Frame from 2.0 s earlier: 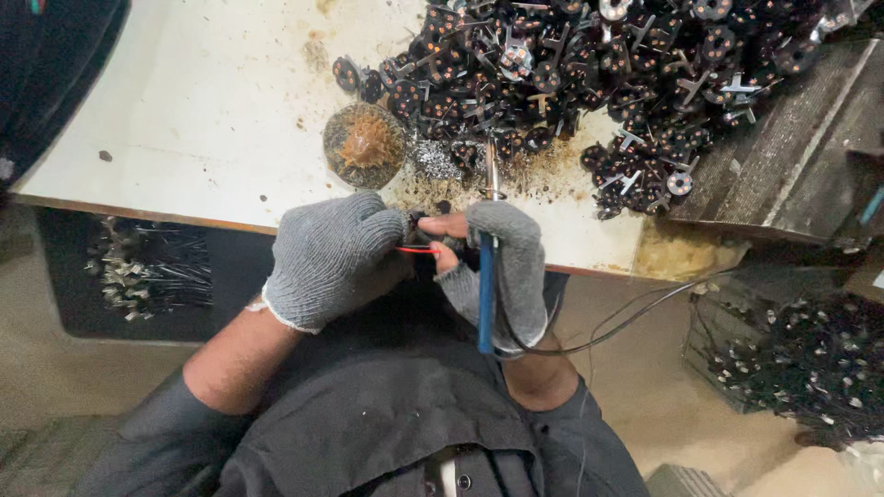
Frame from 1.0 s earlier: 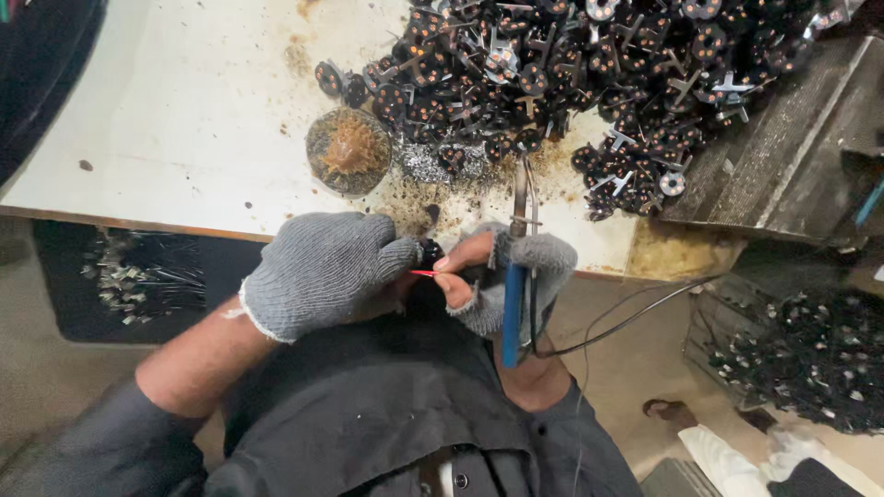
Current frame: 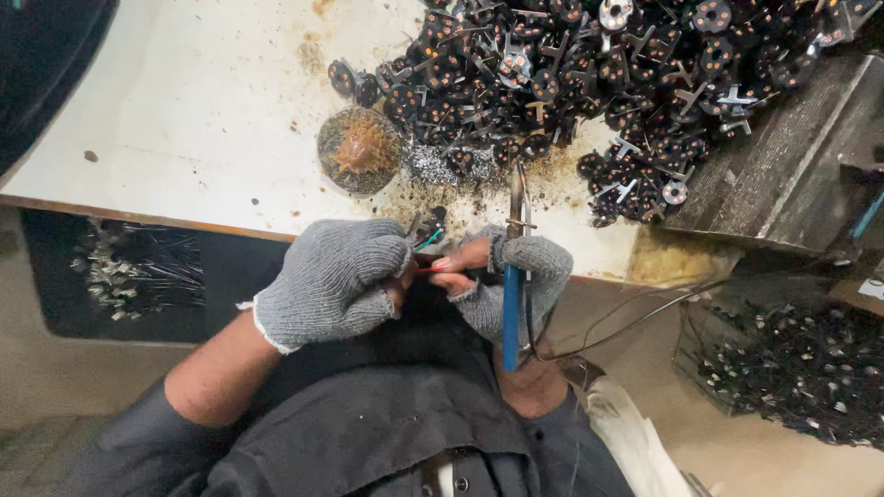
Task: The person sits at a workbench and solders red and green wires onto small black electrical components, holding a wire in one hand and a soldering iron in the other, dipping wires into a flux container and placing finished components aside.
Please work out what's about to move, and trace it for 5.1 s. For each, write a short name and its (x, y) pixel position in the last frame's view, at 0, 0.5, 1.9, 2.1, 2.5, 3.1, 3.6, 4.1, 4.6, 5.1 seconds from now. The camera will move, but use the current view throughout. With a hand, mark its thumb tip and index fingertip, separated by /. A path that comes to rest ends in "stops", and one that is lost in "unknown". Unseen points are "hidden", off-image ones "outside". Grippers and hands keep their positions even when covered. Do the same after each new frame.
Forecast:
blue-handled soldering iron: (514, 268) (517, 264) (540, 248) (526, 253) (526, 254) (518, 254) (505, 271) (468, 259) (483, 264) (466, 256)
black cable with red and green wires: (414, 268) (412, 265) (260, 152) (269, 151) (263, 147) (261, 150) (390, 287) (391, 246) (382, 244) (398, 239)
small round black component: (431, 228) (432, 222) (283, 83) (308, 98) (304, 96) (296, 95) (438, 258) (418, 245) stops
left hand: (402, 297)/(395, 281) (407, 302)/(415, 274) (312, 163)/(291, 171) (314, 176)/(298, 176) (316, 175)/(292, 172) (306, 163)/(277, 172) (412, 328)/(397, 311) (393, 275)/(379, 263) (393, 276)/(379, 257) (403, 267)/(391, 255)
right hand: (439, 279)/(507, 246) (448, 278)/(516, 239) (473, 233)/(538, 227) (462, 236)/(522, 232) (464, 239)/(522, 232) (455, 235)/(508, 227) (424, 277)/(448, 240) (410, 256)/(417, 231) (414, 282)/(431, 235) (406, 259)/(423, 233)

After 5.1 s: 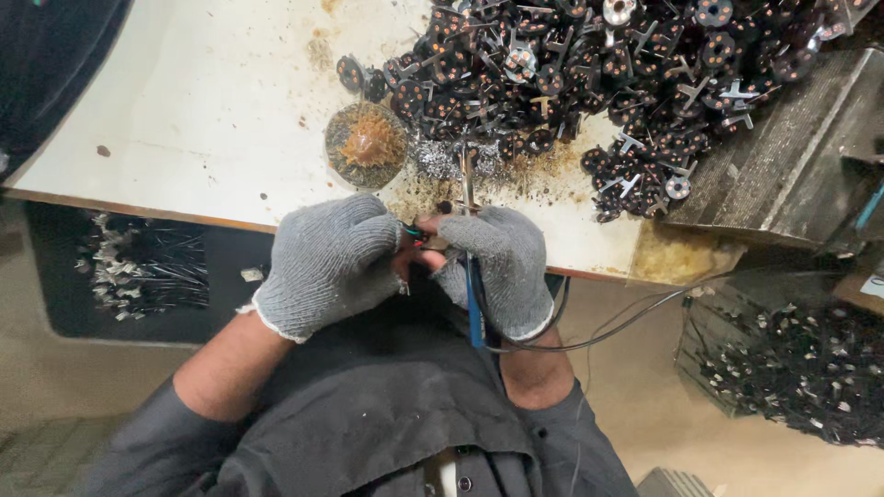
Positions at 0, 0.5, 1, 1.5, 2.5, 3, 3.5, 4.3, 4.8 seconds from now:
blue-handled soldering iron: (471, 253) (469, 255) (490, 285) (474, 311) (479, 311) (486, 312) (478, 313) (489, 321) (490, 322)
right hand: (411, 256)/(428, 229) (418, 261)/(426, 230) (451, 316)/(467, 241) (440, 312)/(448, 293) (449, 302)/(453, 285) (467, 303)/(466, 283) (446, 315)/(450, 292) (463, 312)/(462, 293) (462, 311)/(460, 291)

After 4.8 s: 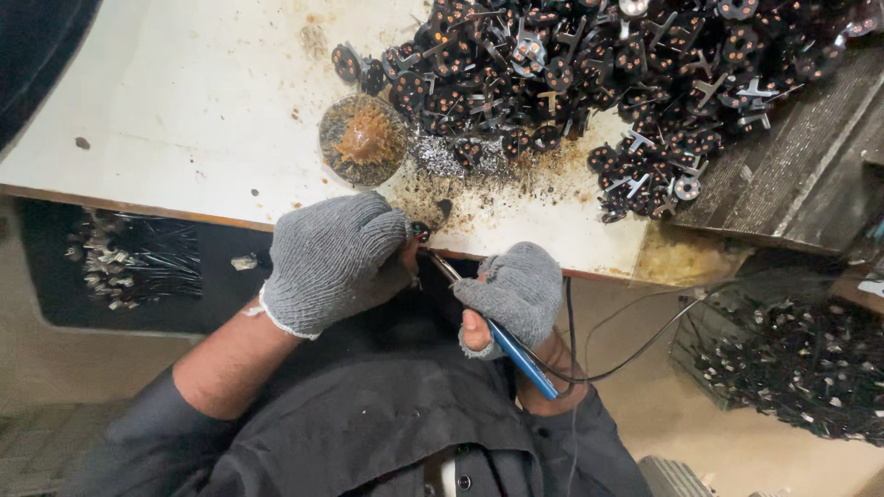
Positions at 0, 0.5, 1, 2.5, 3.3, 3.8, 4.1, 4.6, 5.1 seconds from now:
blue-handled soldering iron: (489, 322) (499, 324) outside outside outside outside outside (659, 295) (492, 258)
black cable with red and green wires: (413, 237) (413, 237) (399, 229) (402, 227) (399, 226) (401, 226) (400, 224) (402, 224) (408, 223)
right hand: (460, 311)/(459, 290) (470, 327)/(472, 305) (870, 251)/outside (856, 181)/outside (830, 190)/outside (837, 210)/outside (847, 200)/outside (574, 269)/(669, 247) (442, 247)/(431, 218)

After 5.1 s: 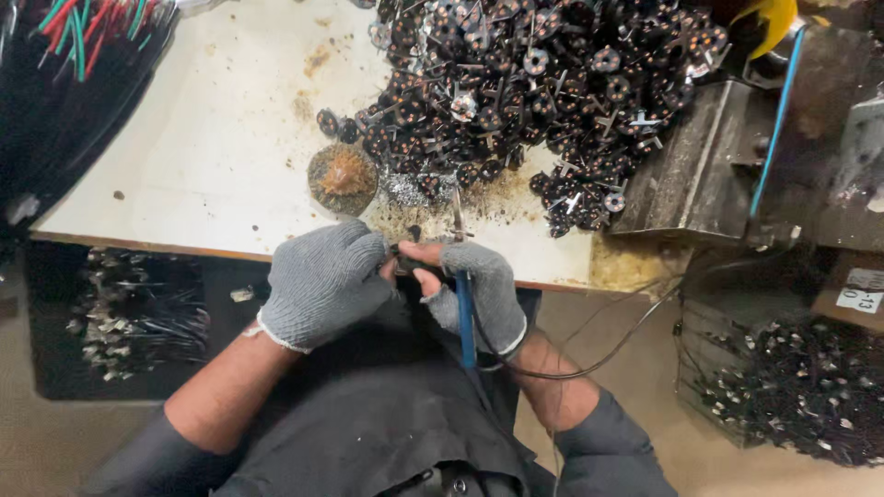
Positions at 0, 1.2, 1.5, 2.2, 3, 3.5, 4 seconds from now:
blue-handled soldering iron: (463, 279) (467, 258) (470, 251) (512, 201) (492, 286) (475, 285) (486, 276)
left hand: (390, 264)/(374, 262) outside/(566, 480) outside/(577, 493) (386, 329)/(382, 316) (427, 299)/(409, 283) (409, 305)/(400, 289) (384, 294)/(375, 282)
right hand: (419, 273)/(407, 248) (429, 253)/(444, 237) (424, 248)/(423, 229) (473, 182)/(510, 162) (422, 287)/(439, 274) (420, 282)/(425, 279) (431, 285)/(471, 247)

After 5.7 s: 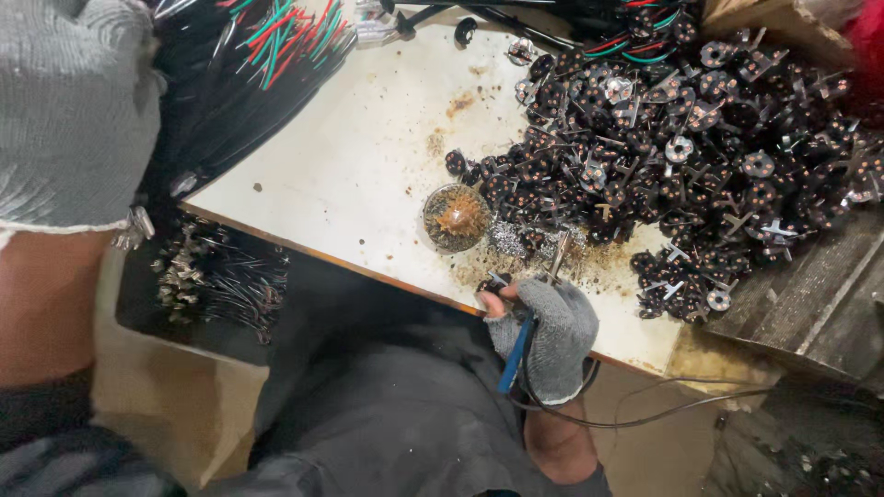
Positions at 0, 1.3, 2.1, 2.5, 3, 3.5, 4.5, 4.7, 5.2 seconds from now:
blue-handled soldering iron: (533, 315) (559, 360) (551, 341) (552, 340) (559, 343) (554, 324) (536, 329) (541, 324) (529, 324)
black cable with red and green wires: hidden (475, 342) (462, 350) (450, 327) (452, 324) (377, 224) (390, 224) (393, 220) (390, 216)
left hand: (114, 8)/(109, 9) (467, 350)/(459, 341) (460, 350)/(466, 343) (458, 343)/(442, 326) (464, 337)/(456, 327) (404, 237)/(386, 239) (414, 232)/(391, 228) (417, 227)/(395, 221) (414, 225)/(395, 220)
right hand: (481, 297)/(511, 296) (487, 339)/(497, 331) (486, 340)/(548, 311) (480, 342)/(530, 314) (486, 337)/(495, 332) (496, 304)/(550, 299) (480, 303)/(507, 293) (483, 303)/(508, 290) (479, 303)/(498, 291)

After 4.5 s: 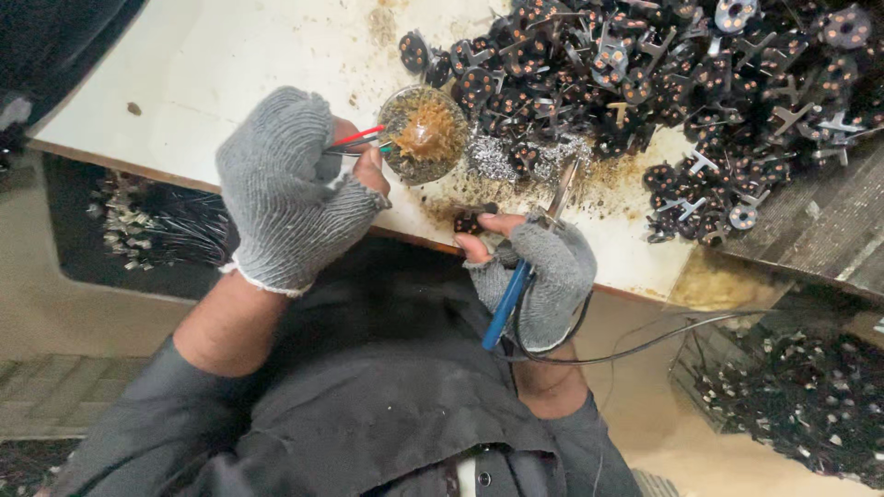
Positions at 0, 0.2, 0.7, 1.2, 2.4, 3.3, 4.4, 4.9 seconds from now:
blue-handled soldering iron: (528, 262) (533, 255) (520, 256) (510, 262) (517, 314) (508, 312) (518, 317) (509, 317)
black cable with red and green wires: (340, 146) (344, 141) (339, 136) (346, 213) (437, 248) stops
left hand: (373, 154)/(341, 152) (377, 147)/(347, 142) (373, 145)/(345, 141) (388, 194)/(364, 199) (437, 265)/(426, 243) (437, 260)/(426, 238) stops
right hand: (463, 236)/(493, 222) (465, 235)/(494, 218) (461, 236)/(482, 220) (451, 240)/(474, 225) (489, 297)/(499, 286) (480, 299)/(487, 273) (488, 302)/(493, 280) (478, 301)/(487, 279)

